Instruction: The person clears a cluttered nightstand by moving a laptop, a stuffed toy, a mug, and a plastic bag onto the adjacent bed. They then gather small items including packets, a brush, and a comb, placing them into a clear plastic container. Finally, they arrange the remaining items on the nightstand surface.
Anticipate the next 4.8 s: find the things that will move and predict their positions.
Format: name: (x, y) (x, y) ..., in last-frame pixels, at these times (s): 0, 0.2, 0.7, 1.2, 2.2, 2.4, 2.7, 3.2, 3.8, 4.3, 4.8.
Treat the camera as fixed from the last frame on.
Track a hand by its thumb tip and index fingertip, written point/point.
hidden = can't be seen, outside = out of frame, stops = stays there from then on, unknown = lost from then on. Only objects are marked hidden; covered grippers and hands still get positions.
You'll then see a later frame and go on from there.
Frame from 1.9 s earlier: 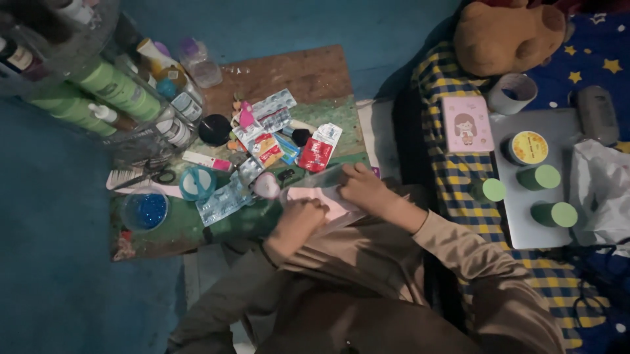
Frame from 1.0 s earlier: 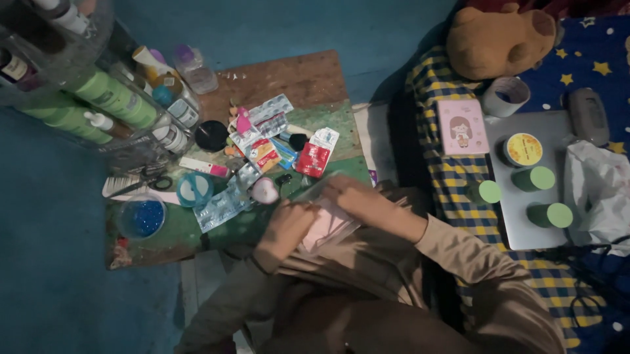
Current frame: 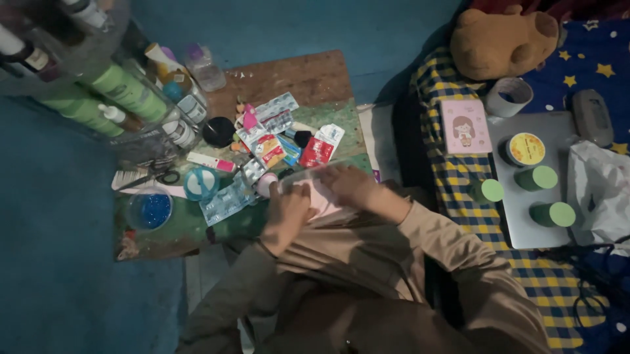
clear plastic container: (321, 195) (328, 197) (328, 197) (328, 197) (325, 204) (324, 205) (324, 208) (323, 203) (318, 203) (315, 196) (315, 196)
folded pale pink cloth: (319, 200) (305, 196) stops
red and white sachet: (320, 148) (320, 148) (318, 149) (324, 182) (319, 217) (317, 218) (315, 221) (323, 210) (319, 206) (314, 204) (314, 204)
yellow, red and white sachet: (266, 148) (266, 148) (266, 148) (266, 148) (266, 148) (266, 148) (266, 148) (266, 148) (275, 161) (294, 201) (315, 201)
left hand: (317, 211)/(307, 190) (301, 191)/(299, 178) (289, 183)/(283, 167) (315, 198)/(310, 179) (317, 246)/(309, 215) (316, 242)/(308, 211) (317, 235)/(301, 199) (316, 237)/(311, 208) (311, 230)/(308, 212) (255, 212)/(261, 184) (317, 214)/(318, 190)
right hand: (338, 204)/(317, 176) (335, 175)/(326, 158) (329, 154)/(331, 129) (341, 187)/(335, 181) (353, 221)/(330, 213) (333, 221)/(311, 201) (318, 225)/(304, 208) (286, 147)/(285, 139) (282, 158)/(285, 150) (319, 197)/(315, 192) (328, 204)/(322, 202)

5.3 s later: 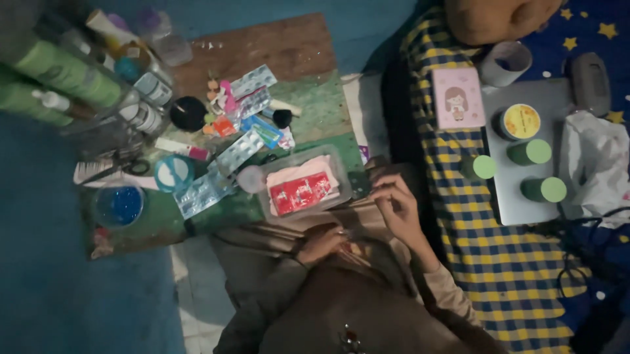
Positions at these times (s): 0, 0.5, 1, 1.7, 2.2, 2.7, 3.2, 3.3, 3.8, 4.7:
yellow, red and white sachet: (308, 198) (308, 204) (307, 205) (296, 211) (306, 216) (306, 216) (306, 216) (306, 216) hidden hidden
large blister pack with yellow back: (203, 194) (203, 194) (203, 194) (202, 198) (246, 190) (301, 170) (306, 190) (307, 193) (303, 221) (300, 211)
silver blister strip with red print: (239, 151) (239, 151) (239, 151) (239, 151) (239, 151) (239, 151) (239, 151) (239, 151) (239, 151) (215, 180)
left hand: (344, 243)/(348, 238) (302, 206)/(302, 185) (309, 231)/(292, 181) (313, 224)/(292, 195) (254, 203)/(226, 173) (310, 192)/(303, 157) (296, 188)/(295, 167) (296, 191)/(298, 176) (311, 235)/(298, 202) (313, 228)/(304, 209)
right hand: (378, 197)/(371, 197) (326, 206)/(307, 179) (308, 200)/(299, 187) (222, 177)/(211, 141) (294, 167)/(273, 156) (324, 181)/(318, 162) (326, 176)/(324, 165) (326, 185)/(322, 169) (310, 217)/(293, 189) (239, 165)/(225, 153)

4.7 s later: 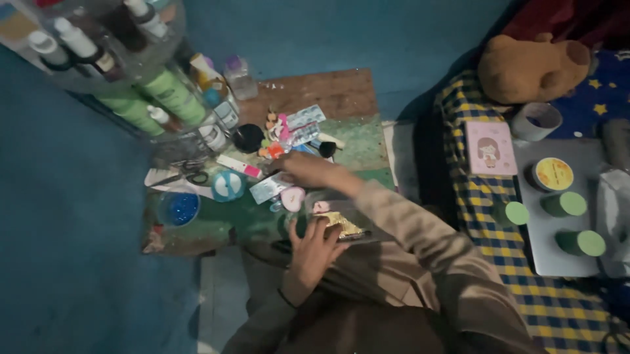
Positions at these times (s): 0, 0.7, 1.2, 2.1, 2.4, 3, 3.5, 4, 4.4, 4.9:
silver blister strip with red print: (271, 187) (319, 185) (335, 221) (340, 232) (336, 234) (341, 235) (347, 232) stops
short silver blister strip: (305, 134) (305, 134) (305, 134) (305, 134) (303, 134) (300, 135) (347, 224) stops
long silver-white blister pack: (305, 117) (305, 117) (305, 117) (305, 117) (305, 117) (305, 117) (305, 117) (305, 117) (298, 123) (302, 89)
left hand: (345, 247)/(339, 228) (342, 243)/(338, 226) (339, 248)/(332, 236) (338, 249)/(334, 241) (334, 249)/(329, 243) (336, 251)/(331, 244) (336, 245)/(326, 235) (336, 250)/(334, 238) (337, 250)/(333, 238) (328, 233)/(319, 208)
right hand: (282, 182)/(270, 171) (316, 187)/(313, 181) (348, 240)/(338, 228) (280, 156)/(273, 147) (291, 136)/(286, 120) (307, 133)/(303, 125) (337, 221)/(328, 215) (310, 156)/(310, 156) (300, 136)/(300, 124) (316, 96)/(316, 86)

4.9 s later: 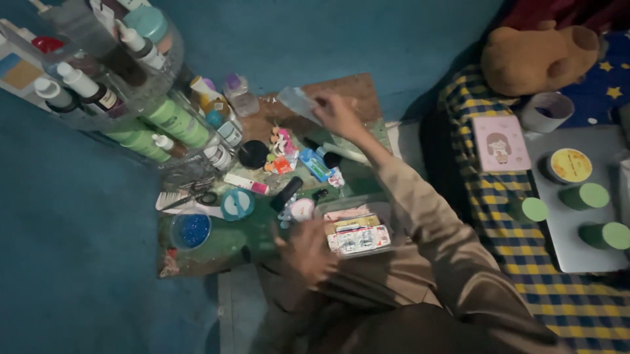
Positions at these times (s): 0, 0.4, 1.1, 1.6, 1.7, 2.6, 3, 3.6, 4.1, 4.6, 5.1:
long silver-white blister pack: (299, 103) (421, 189) (415, 217) (380, 212) (386, 210) (346, 244) (340, 235) (365, 241) (363, 235) (355, 239) (362, 236)
pink and orange packet: (281, 164) (284, 157) (309, 161) (365, 196) (369, 196) hidden hidden hidden hidden hidden hidden
cream-colored tube: (345, 153) (345, 153) (345, 153) (345, 153) (345, 153) (345, 153) (345, 153) (345, 153) (343, 146) (336, 215) (330, 217)
left hand: (338, 245)/(327, 220) (288, 167)/(289, 153) (284, 157)/(287, 156) (356, 205)/(353, 206) (358, 210)/(354, 207) (352, 256)/(334, 227) (346, 254)/(343, 245) (351, 257)/(346, 232) (357, 258)/(341, 224) (351, 255)/(330, 238) (344, 258)/(346, 245)
right hand: (314, 109)/(313, 99) (429, 197)/(427, 193) (421, 216)/(418, 207) (374, 208)/(375, 193) (380, 203)/(380, 192) (350, 260)/(331, 227) (358, 248)/(333, 220) (350, 231)/(339, 222) (359, 157)/(349, 143) (352, 222)/(344, 215) (339, 186)/(345, 183)

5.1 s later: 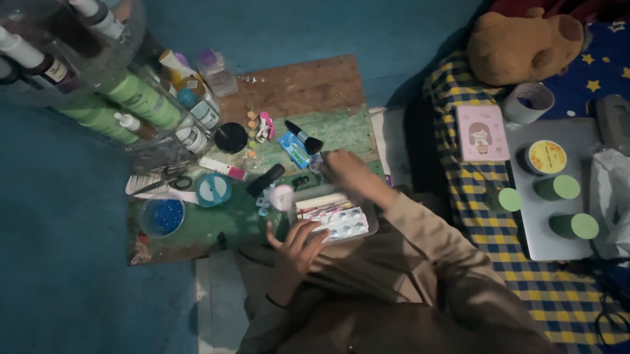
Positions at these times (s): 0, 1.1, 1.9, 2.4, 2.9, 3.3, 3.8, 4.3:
long silver-white blister pack: (342, 223) (320, 230) (323, 225) (329, 223) (327, 225) (332, 224) stops
small white and red pill packet: (316, 164) (307, 209) hidden hidden hidden hidden hidden hidden
blue and green packet: (296, 150) (296, 150) (277, 158) (311, 193) (308, 195) (305, 197) (305, 197) (310, 193)
right hand: (321, 173)/(328, 170) (317, 218)/(312, 211) (295, 160)/(292, 157) (337, 201)/(328, 190) (332, 206)/(323, 194) (313, 192)/(306, 183) (299, 185)/(289, 178) (336, 201)/(328, 190)

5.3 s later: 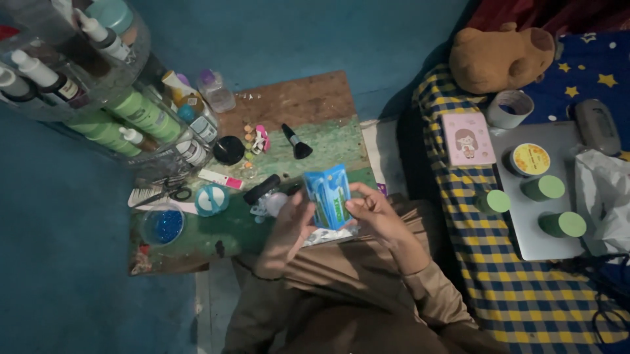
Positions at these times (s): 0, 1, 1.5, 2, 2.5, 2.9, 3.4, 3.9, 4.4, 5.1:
blue and green packet: (329, 198) (311, 197) (304, 201) (313, 199) stops
small black clip: (293, 189) (293, 189) (293, 189) (293, 189) (293, 174) (310, 189) (328, 211) (328, 236) (312, 228) (332, 226)
left hand: (306, 203)/(309, 188) (291, 196)/(286, 191) (312, 222)/(305, 209) (327, 251)/(306, 215) (327, 263)/(311, 225) (310, 208)/(305, 195) (324, 220)/(321, 217) (326, 230)/(328, 232) (303, 216)/(312, 208) (326, 223)/(325, 226)
right hand: (348, 203)/(340, 193) (334, 200)/(322, 188) (329, 211)/(318, 198) (315, 194)/(311, 188) (296, 177)/(290, 165) (317, 193)/(317, 182) (345, 208)/(332, 199) (352, 215)/(338, 213) (335, 230)/(328, 220) (347, 217)/(349, 199)

